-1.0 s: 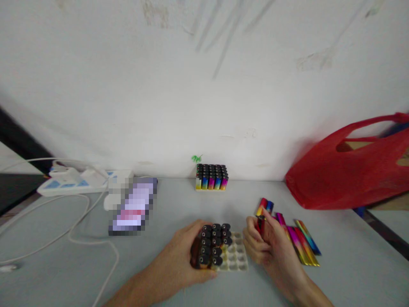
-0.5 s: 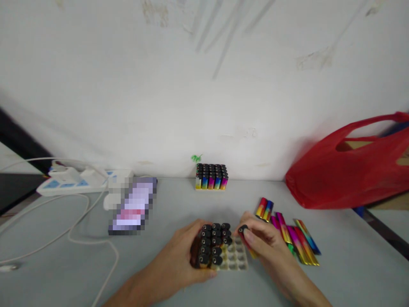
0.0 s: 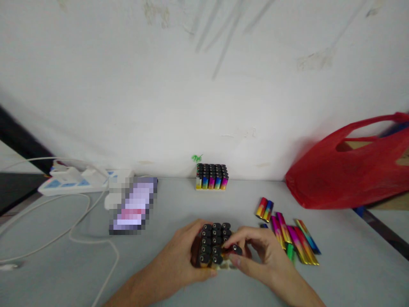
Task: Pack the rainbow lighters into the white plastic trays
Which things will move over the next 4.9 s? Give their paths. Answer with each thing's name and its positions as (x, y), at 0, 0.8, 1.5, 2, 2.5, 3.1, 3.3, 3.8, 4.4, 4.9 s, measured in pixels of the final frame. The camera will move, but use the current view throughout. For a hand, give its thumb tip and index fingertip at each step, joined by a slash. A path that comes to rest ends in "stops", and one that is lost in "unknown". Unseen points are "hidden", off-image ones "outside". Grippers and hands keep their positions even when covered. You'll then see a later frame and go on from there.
red and gold lighter: (261, 207) (261, 207) (248, 207) (241, 221) (242, 219) (260, 231) (263, 227) (265, 227) (246, 209) (253, 220)
right hand: (227, 257)/(224, 250) (232, 239)/(227, 229) (250, 222)/(240, 210) (244, 226)/(235, 225) (240, 223)/(237, 219) (255, 212)/(253, 232) (258, 209)/(250, 222) (264, 208)/(256, 225) (253, 213)/(246, 203) (250, 220)/(249, 220)

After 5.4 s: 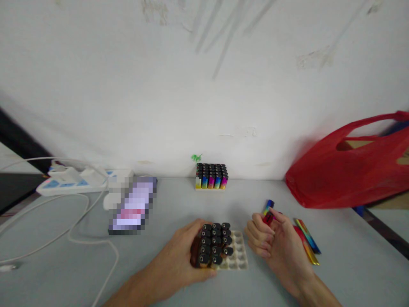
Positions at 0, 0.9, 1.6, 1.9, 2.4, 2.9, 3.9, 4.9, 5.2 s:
red and gold lighter: (268, 219) (256, 222) (267, 221) (253, 225) (233, 268) (227, 269) (234, 260) (233, 262) (230, 261)
right hand: (268, 208)/(273, 236) (260, 209)/(251, 229) (264, 210)/(272, 239) (254, 212)/(243, 223) (236, 278)/(223, 262) (224, 288)/(217, 269) (232, 272)/(223, 269) (230, 273)/(221, 273) (228, 270)/(221, 264)

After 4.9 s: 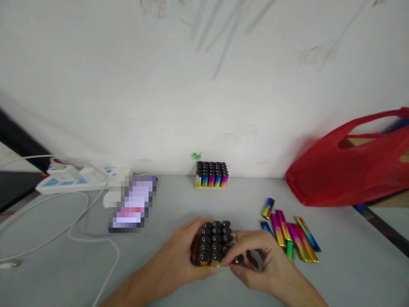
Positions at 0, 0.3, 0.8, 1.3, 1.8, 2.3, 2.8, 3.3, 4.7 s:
red and gold lighter: (234, 260) (230, 258) stops
right hand: (230, 271)/(221, 270) (228, 267)/(221, 261) (226, 260)/(222, 253) (224, 253)/(221, 229) (223, 253)/(219, 224) (223, 255)/(218, 226) (223, 253)/(218, 226) (223, 254)/(218, 227) (226, 245)/(221, 223)

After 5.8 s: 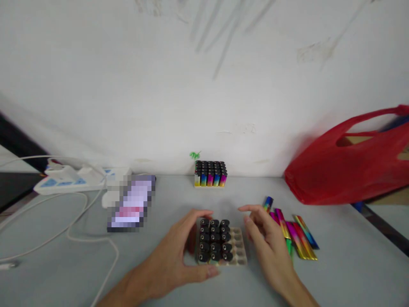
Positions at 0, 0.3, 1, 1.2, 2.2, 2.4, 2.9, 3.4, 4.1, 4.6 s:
white plastic tray of lighters: (221, 244) (221, 244) (220, 244) (221, 244) (222, 245) (220, 245) (222, 245) (221, 245) (218, 245) (213, 238)
red and gold lighter: (226, 247) (226, 247) (226, 247) (226, 247) (227, 248) (225, 247) (228, 247) (226, 249) (223, 247) (216, 238)
red and gold lighter: (228, 257) (227, 256) (227, 256) (227, 256) (228, 257) (226, 256) (229, 256) (226, 257) (223, 256) (218, 246)
dark blue and gold lighter: (267, 204) (267, 204) (258, 206) (253, 212) (241, 227) (242, 211) (230, 199) (247, 203) (244, 205) (249, 211)
left hand: (218, 275)/(214, 218) (217, 276)/(216, 220) (217, 274)/(216, 222) (217, 272)/(217, 223) (217, 271)/(219, 226) (217, 270)/(218, 225) (216, 272)/(219, 226) (211, 271)/(216, 224) (206, 268)/(214, 221) (200, 260)/(210, 216)
right hand: (246, 216)/(240, 211) (254, 215)/(253, 205) (262, 217)/(249, 205) (254, 216)/(243, 208) (246, 212)/(239, 218) (252, 209)/(249, 213) (246, 188)/(235, 204) (245, 195)/(242, 222) (243, 195)/(237, 214) (243, 202)/(248, 226)

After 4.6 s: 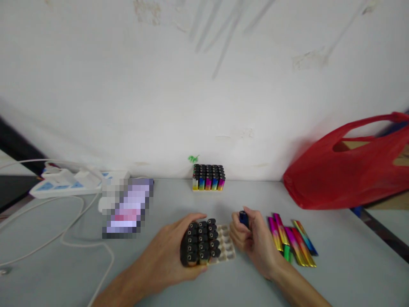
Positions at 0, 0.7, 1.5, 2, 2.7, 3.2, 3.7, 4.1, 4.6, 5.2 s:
dark blue and gold lighter: (243, 220) (240, 221) (226, 224) stops
green and gold lighter: (287, 253) (287, 253) (287, 253) (287, 253) (287, 253) (285, 255) (284, 256) (311, 235) (255, 228) (236, 196)
light blue and gold lighter: (266, 276) (266, 276) (266, 276) (266, 276) (266, 276) (266, 276) (266, 276) (266, 276) (250, 253) (247, 256)
magenta and gold lighter: (275, 233) (275, 233) (275, 233) (275, 233) (275, 233) (275, 233) (275, 233) (275, 233) (251, 221) (220, 211)
magenta and gold lighter: (281, 229) (281, 229) (281, 229) (281, 229) (281, 229) (281, 229) (281, 229) (281, 229) (259, 215) (229, 212)
gold and blue lighter: (305, 238) (305, 238) (305, 238) (305, 238) (305, 238) (305, 238) (305, 238) (305, 238) (271, 217) hidden
left hand: (198, 266)/(208, 221) (200, 267)/(208, 222) (201, 268)/(209, 226) (202, 269)/(209, 223) (201, 270)/(210, 225) (202, 273)/(210, 225) (203, 269)/(209, 225) (202, 270)/(210, 225) (203, 269)/(211, 226) (203, 273)/(211, 227)
right hand: (241, 207)/(247, 232) (237, 209)/(243, 232) (230, 208)/(223, 218) (226, 214)/(221, 223) (227, 220)/(219, 221) (257, 221)/(269, 234) (285, 268)/(292, 275) (299, 236)/(294, 233) (253, 228)/(248, 218) (234, 190)/(228, 201)

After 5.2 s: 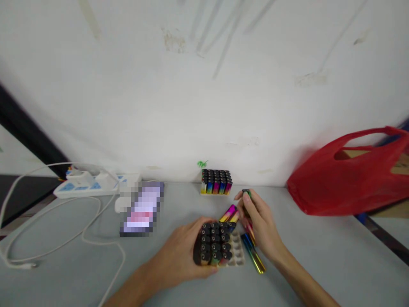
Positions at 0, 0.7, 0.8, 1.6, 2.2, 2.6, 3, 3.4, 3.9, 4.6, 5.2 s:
green and gold lighter: (247, 198) (251, 206) (252, 208) (254, 205) (256, 203) (261, 208) (254, 211) stops
right hand: (243, 194)/(237, 204) (245, 203)/(241, 200) (244, 204)/(239, 201) unknown

